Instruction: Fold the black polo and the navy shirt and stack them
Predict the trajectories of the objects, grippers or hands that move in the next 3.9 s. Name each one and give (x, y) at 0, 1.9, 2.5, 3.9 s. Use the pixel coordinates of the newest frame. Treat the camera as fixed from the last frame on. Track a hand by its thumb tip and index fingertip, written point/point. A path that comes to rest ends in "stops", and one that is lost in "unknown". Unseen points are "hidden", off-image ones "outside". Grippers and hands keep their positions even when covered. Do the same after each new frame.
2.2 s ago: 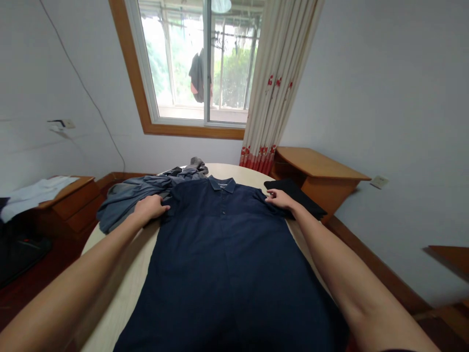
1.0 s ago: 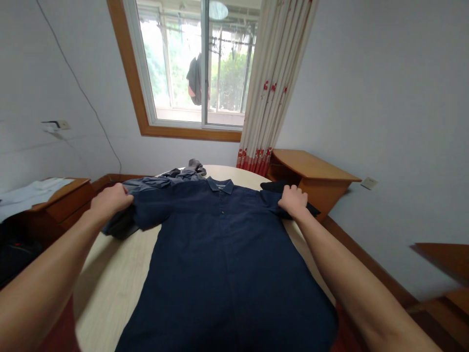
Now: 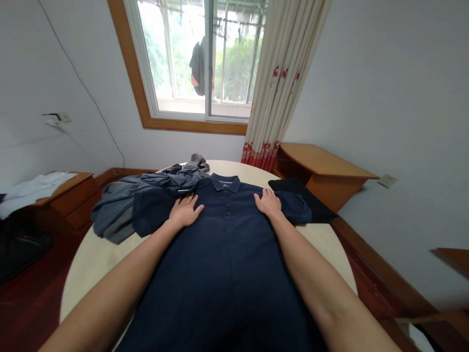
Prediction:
navy button-up shirt: (226, 249) (227, 269) stops
left hand: (202, 205)/(197, 196) (155, 209)/(147, 212) (188, 215)/(189, 210) (200, 215)/(192, 203)
right hand: (255, 194)/(263, 189) (249, 209)/(252, 201) stops

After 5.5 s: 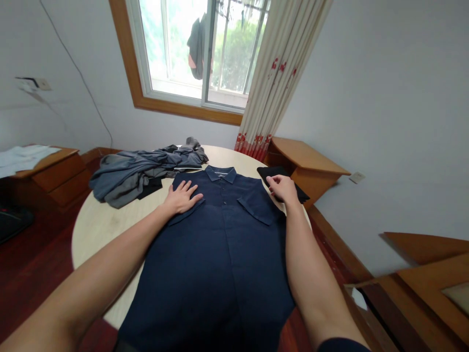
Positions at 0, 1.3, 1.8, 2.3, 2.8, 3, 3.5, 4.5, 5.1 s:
pile of grey clothes: (143, 171) (143, 171) (143, 171) (143, 171) (143, 171) (143, 171) (143, 171) (143, 171) (152, 165)
left hand: (201, 193)/(197, 185) (192, 190)/(184, 182) (187, 189)/(181, 181) (182, 186)/(179, 184) (183, 188)/(182, 185) (183, 187)/(184, 184) (184, 189)/(183, 185) (185, 190)/(183, 184) (172, 172)/(175, 157)
right hand: (266, 178)/(267, 182) (247, 188)/(253, 184) (247, 189)/(251, 185) (241, 191)/(242, 187) stops

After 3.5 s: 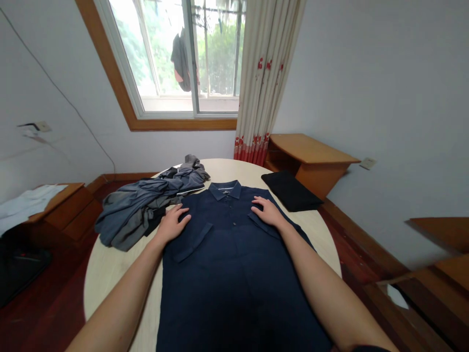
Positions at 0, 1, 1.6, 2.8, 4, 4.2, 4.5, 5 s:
navy button-up shirt: (231, 262) (231, 262) (231, 262) (231, 262) (232, 237) (231, 235) (233, 240) (235, 245)
pile of grey clothes: (147, 202) (147, 202) (152, 195) (136, 217) stops
left hand: (189, 215)/(188, 209) (190, 216)/(188, 208) (175, 198)/(175, 182) (176, 198)/(164, 186) (208, 188)/(204, 182) (217, 198)/(213, 190) (223, 228)/(219, 215) (198, 259)/(187, 242)
right hand: (252, 207)/(250, 202) (250, 207)/(249, 201) (251, 207)/(249, 202) (251, 206)/(251, 199) (245, 184)/(248, 180) (240, 188)/(242, 184) (234, 213)/(235, 204) (249, 228)/(251, 216)

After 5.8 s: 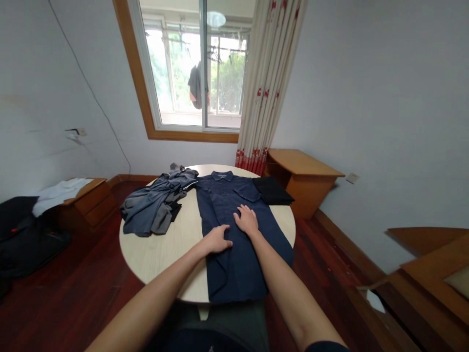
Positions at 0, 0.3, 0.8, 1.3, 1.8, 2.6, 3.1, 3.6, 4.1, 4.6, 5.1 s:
navy button-up shirt: (233, 222) (235, 222) (236, 224) (235, 219) (234, 217) (231, 213) (228, 206) (231, 204) stops
left hand: (231, 244)/(230, 226) (237, 264)/(242, 244) (202, 195)/(201, 194) (199, 185)/(201, 183) (213, 179)/(214, 178) (212, 178)/(209, 175) (210, 174)/(207, 173) (218, 196)/(213, 189) (222, 222)/(221, 210) (229, 253)/(230, 225) (226, 263)/(236, 237)
right hand: (235, 213)/(238, 208) (236, 214)/(236, 209) (220, 224)/(215, 217) (223, 233)/(218, 230) (228, 250)/(216, 247) (226, 239)/(216, 241) (224, 227)/(220, 229) (222, 235)/(219, 237) (222, 226)/(220, 229) (228, 227)/(228, 233) (261, 207)/(265, 209)

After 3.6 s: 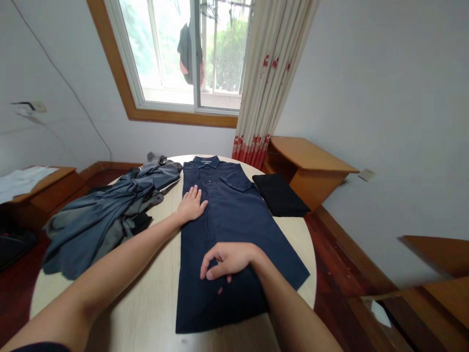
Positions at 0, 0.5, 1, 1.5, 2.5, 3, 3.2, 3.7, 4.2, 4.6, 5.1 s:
navy button-up shirt: (224, 215) (224, 215) (224, 215) (224, 216) (208, 225) (210, 230) (210, 229) (211, 229) (211, 224) stops
left hand: (206, 201)/(200, 190) (208, 244)/(209, 223) (215, 311)/(220, 250) (208, 342)/(228, 279) (219, 280)/(234, 268) (225, 288)/(240, 283) (228, 292)/(243, 283) (228, 299)/(236, 292) (235, 320)/(227, 307) (233, 293)/(245, 278) (232, 293)/(245, 278)
right hand: (204, 282)/(200, 283) (204, 273)/(202, 268) (213, 276)/(214, 276) (264, 220)/(269, 221) (235, 279)/(230, 268) (239, 183)/(240, 180) (237, 180)/(240, 177) (215, 180)/(219, 173) (208, 187)/(213, 179) (212, 177)/(219, 170) (220, 164)/(224, 165)

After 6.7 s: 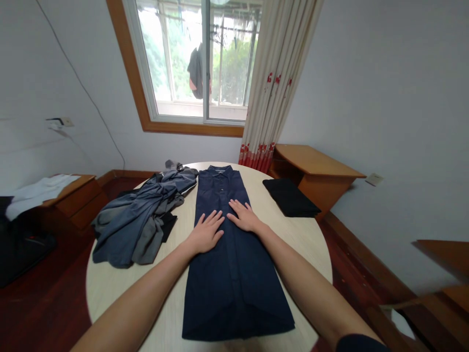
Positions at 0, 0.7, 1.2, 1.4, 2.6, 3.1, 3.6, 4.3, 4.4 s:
navy button-up shirt: (226, 225) (226, 225) (228, 227) (226, 228) (220, 223) (220, 229) (225, 255) stops
left hand: (223, 232)/(226, 218) (195, 224)/(203, 219) (202, 230)/(212, 229) (202, 232)/(210, 233) (195, 252)/(179, 251) (201, 245)/(182, 254) (198, 266)/(183, 265) (199, 211)/(196, 211) (199, 210)/(195, 211)
right hand: (227, 215)/(226, 203) (255, 209)/(247, 199) (258, 229)/(245, 220) (256, 232)/(249, 233) (248, 236)/(259, 241) (244, 232)/(259, 242) (248, 238)/(259, 237) (236, 216)/(233, 210) (238, 219)/(232, 208)

